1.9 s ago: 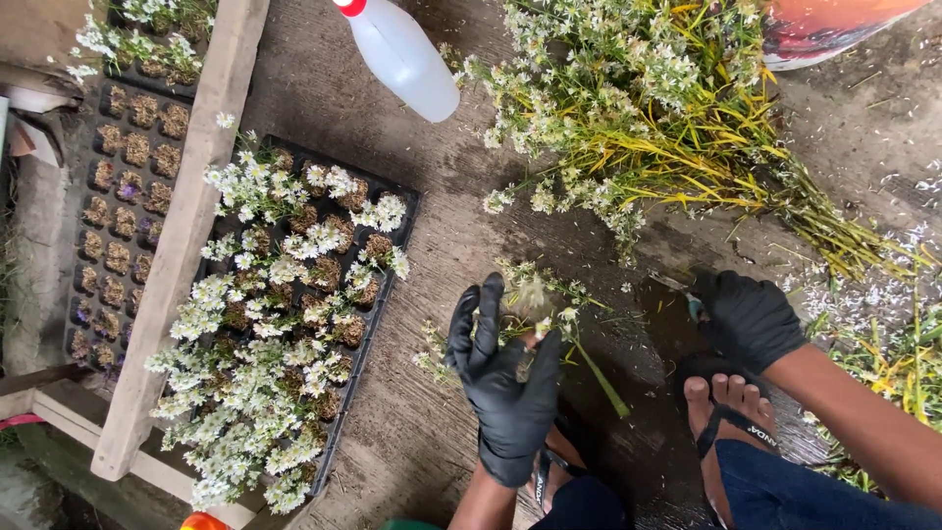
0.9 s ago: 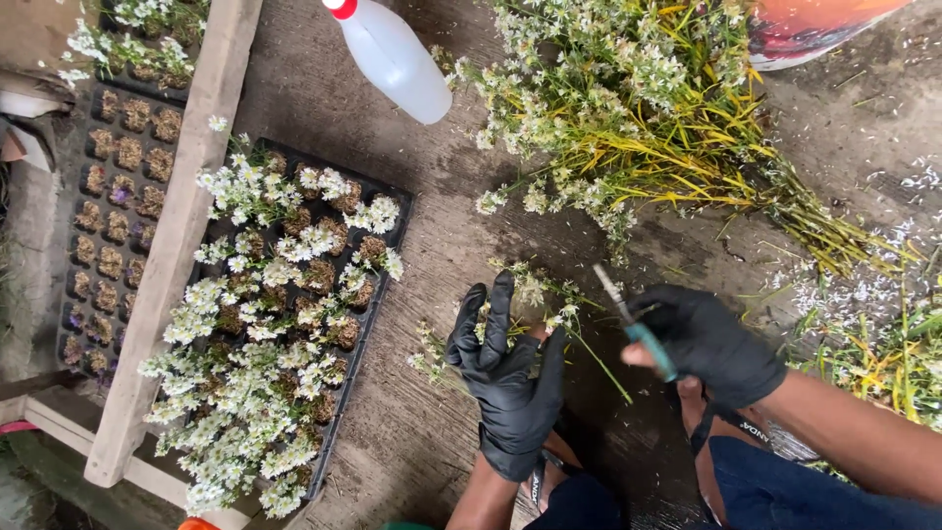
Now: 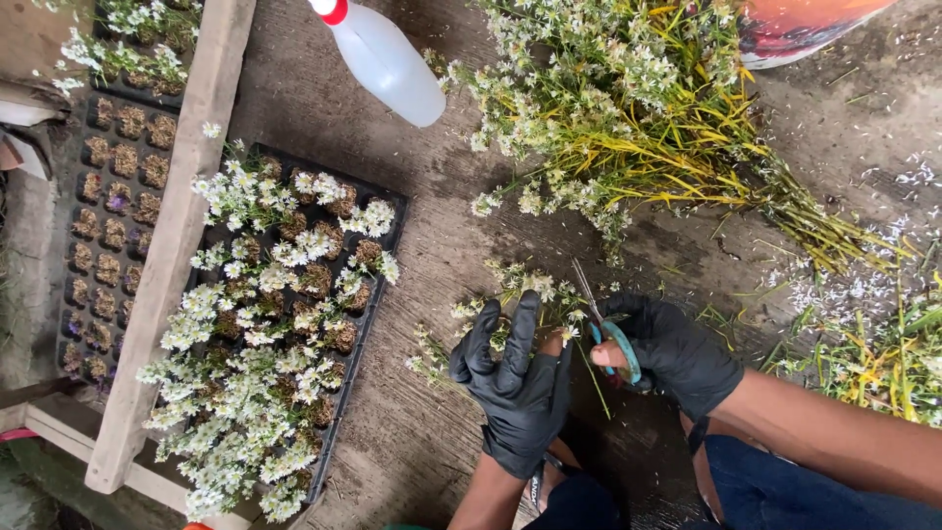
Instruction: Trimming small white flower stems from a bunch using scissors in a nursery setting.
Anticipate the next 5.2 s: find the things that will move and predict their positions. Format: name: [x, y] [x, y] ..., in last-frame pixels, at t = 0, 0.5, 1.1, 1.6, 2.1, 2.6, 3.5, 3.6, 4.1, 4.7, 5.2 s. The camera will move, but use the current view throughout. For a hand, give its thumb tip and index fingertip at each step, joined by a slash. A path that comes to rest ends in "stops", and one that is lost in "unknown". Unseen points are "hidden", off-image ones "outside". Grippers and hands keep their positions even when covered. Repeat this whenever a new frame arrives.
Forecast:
teal and red scissors: [603, 327] [601, 329] [609, 314] [629, 319] [617, 317] [614, 315] [619, 322] [619, 322] [618, 321] [611, 323] [606, 323]
short white flower sprig: [571, 333] [569, 322] [570, 287] [554, 284] [555, 282] [556, 281] [531, 280] [529, 280] [531, 280] [550, 281] [552, 281]
left hand: [560, 331]/[553, 320] [562, 332]/[533, 314] [596, 357]/[593, 333] [579, 348]/[571, 336] [579, 343]/[569, 334] [579, 343]/[569, 332] [557, 341]/[551, 326] [546, 337]/[539, 324] [552, 337]/[549, 334] [575, 341]/[565, 336] [571, 340]/[563, 325]
right hand: [591, 351]/[595, 337] [587, 357]/[594, 332] [595, 342]/[608, 305] [645, 340]/[635, 305] [631, 331]/[619, 306] [636, 330]/[619, 306] [635, 343]/[619, 301] [631, 344]/[625, 302] [632, 345]/[629, 315] [618, 343]/[620, 309] [612, 345]/[614, 312]

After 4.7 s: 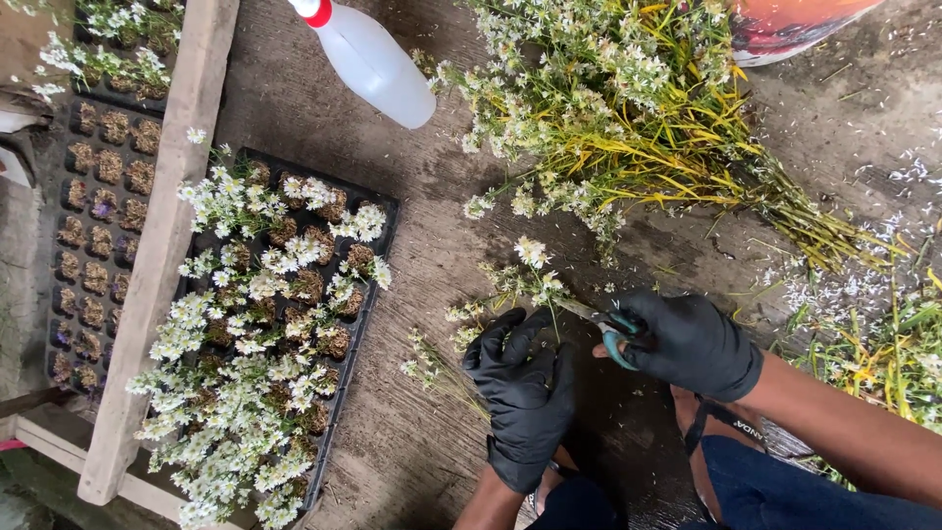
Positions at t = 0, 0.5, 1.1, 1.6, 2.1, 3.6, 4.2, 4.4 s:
teal and red scissors: [606, 324] [602, 323] [604, 317] [635, 313] [641, 320] [646, 326] stops
short white flower sprig: [545, 283] [546, 282] [542, 281] [439, 294] [366, 314] [330, 321] [319, 326] [317, 328]
leafy white flower sprig: [471, 340] [471, 340] [471, 340] [471, 340] [471, 340] [471, 340] [471, 340] [447, 350]
left hand: [570, 343]/[561, 339] [567, 342]/[558, 327] [568, 343]/[558, 327] [479, 338]/[465, 318] [409, 353]/[425, 356] [383, 361]/[404, 363] [372, 366]/[392, 363] [370, 369]/[392, 366]
right hand: [614, 343]/[615, 309] [608, 345]/[610, 312] [622, 340]/[610, 309] [651, 324]/[632, 293] [648, 318]/[650, 297] [524, 325]/[534, 312] [549, 323]/[540, 310] [538, 320]/[533, 311]

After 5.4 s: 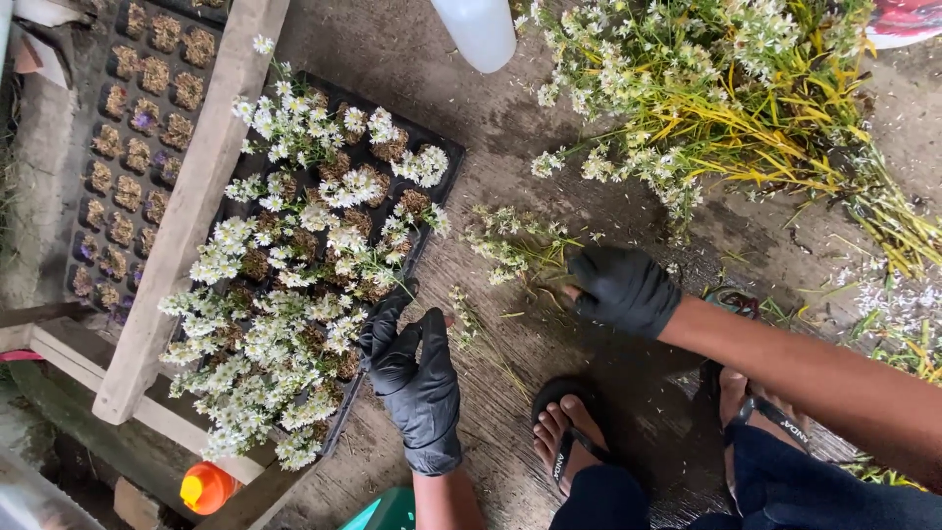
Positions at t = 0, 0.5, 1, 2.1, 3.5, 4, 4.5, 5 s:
teal and red scissors: [727, 302] [727, 302] [727, 302] [727, 302] [706, 312] [650, 292] [489, 161] [487, 155]
short white flower sprig: [371, 265] [405, 244] [448, 259] [463, 285] stops
left hand: [430, 313]/[446, 311] [439, 312]/[421, 296] [473, 315]/[461, 301] [459, 341]/[450, 342] [462, 321]/[419, 305] [450, 324]/[436, 308] [433, 323]/[415, 307] [461, 301]/[455, 287]
right hand: [564, 288]/[572, 264] [579, 344]/[584, 338] [583, 341]/[591, 334] [557, 349]/[550, 332] [700, 328]/[704, 300] [634, 289]/[648, 269] [495, 153]/[515, 140] [590, 368]/[560, 339]

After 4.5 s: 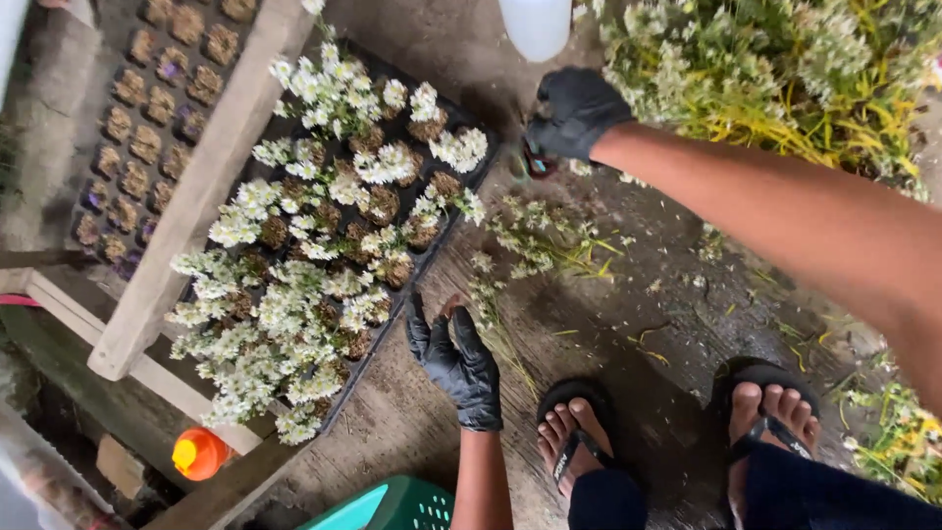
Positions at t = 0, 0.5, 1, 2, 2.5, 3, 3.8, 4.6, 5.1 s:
long white flower sprig: [551, 221] [551, 221] [551, 221] [551, 221] [551, 221] [571, 222] [611, 233] [597, 233] [575, 224]
left hand: [458, 310]/[440, 292] [488, 290]/[482, 275] [491, 291]/[488, 275] [498, 294]/[491, 277] [495, 302]/[494, 285] [551, 292]/[529, 264] [624, 301]/[619, 289] [623, 308]/[605, 292] [622, 286]/[602, 275]
right hand: [533, 143]/[555, 132] [607, 372]/[577, 339] [635, 296]/[626, 263] [661, 379]/[647, 349] [607, 276]/[621, 261] [629, 276]/[631, 280] [639, 304]/[637, 313] [632, 308]/[634, 311] [672, 365]/[675, 351]

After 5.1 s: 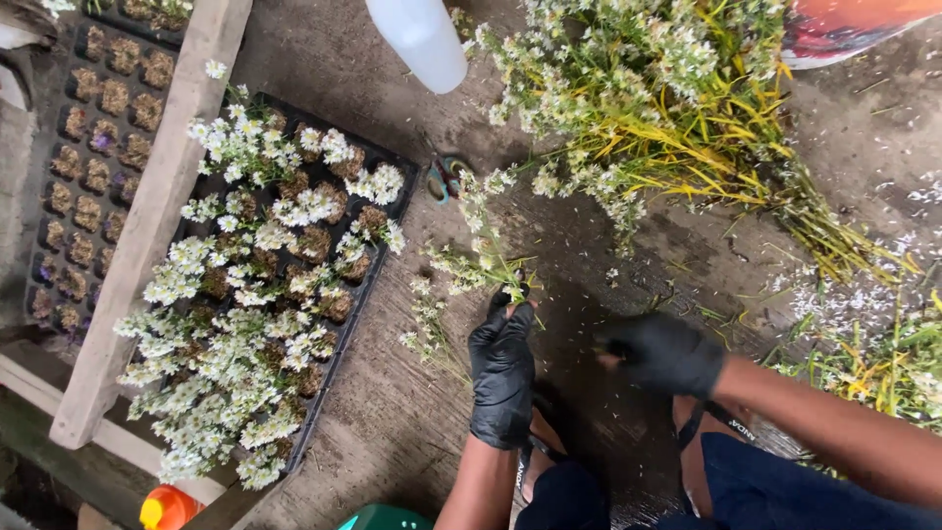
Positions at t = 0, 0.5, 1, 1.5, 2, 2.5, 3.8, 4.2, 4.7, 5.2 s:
long white flower sprig: [489, 243] [547, 224] [551, 230] [553, 237] [542, 232] [573, 238] [569, 238] [575, 241] [565, 241] [536, 237]
left hand: [543, 295]/[528, 286] [580, 288]/[561, 266] [601, 287]/[582, 284] [597, 300]/[571, 289] [594, 300]/[563, 284] [584, 309]/[559, 282] [591, 314]/[568, 293] [596, 328]/[569, 300] [590, 327]/[573, 316] [576, 324]/[559, 311]
right hand: [604, 363]/[607, 349] [658, 328]/[656, 300] [609, 333]/[599, 313] [602, 340]/[597, 327] [664, 317]/[662, 296] [608, 306]/[594, 297] [602, 314]/[607, 305] [597, 308]/[601, 307] [589, 315]/[588, 311] [639, 316]/[638, 315]

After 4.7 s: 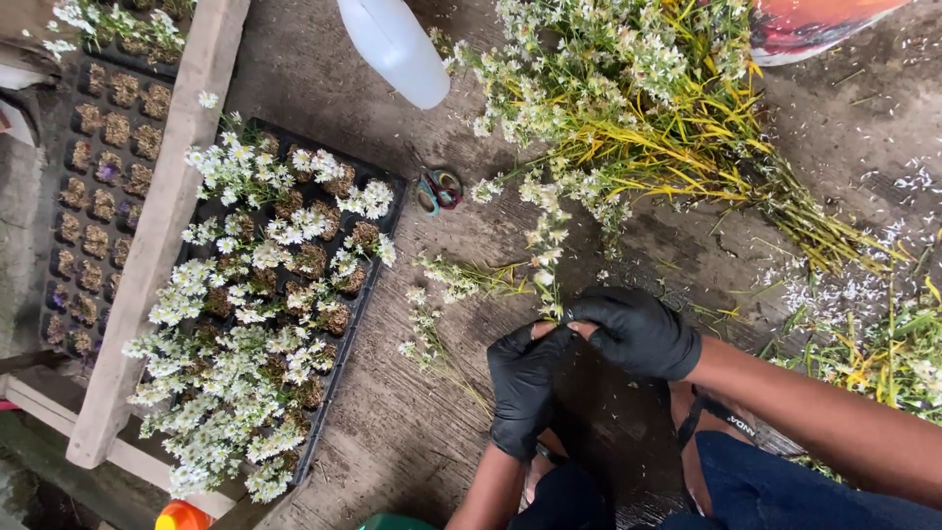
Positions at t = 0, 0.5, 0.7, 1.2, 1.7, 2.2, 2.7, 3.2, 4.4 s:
long white flower sprig: [548, 247] [521, 244] [521, 248] [531, 247] [545, 248] [542, 249] [521, 249] [522, 246] [392, 275]
left hand: [579, 331]/[561, 320] [565, 328]/[548, 316] [569, 329]/[553, 318] [563, 329]/[554, 319] [571, 331]/[569, 326] [567, 329]/[571, 337] [558, 327]/[562, 329] [559, 332]/[556, 329] [449, 341]/[446, 333]
right hand: [574, 319]/[573, 315] [628, 317]/[628, 316] [585, 319]/[581, 304] [567, 321]/[565, 323] [573, 315]/[573, 327] [577, 319]/[579, 326] [591, 324]/[600, 334] [741, 328]/[751, 321] [497, 310]/[489, 302]

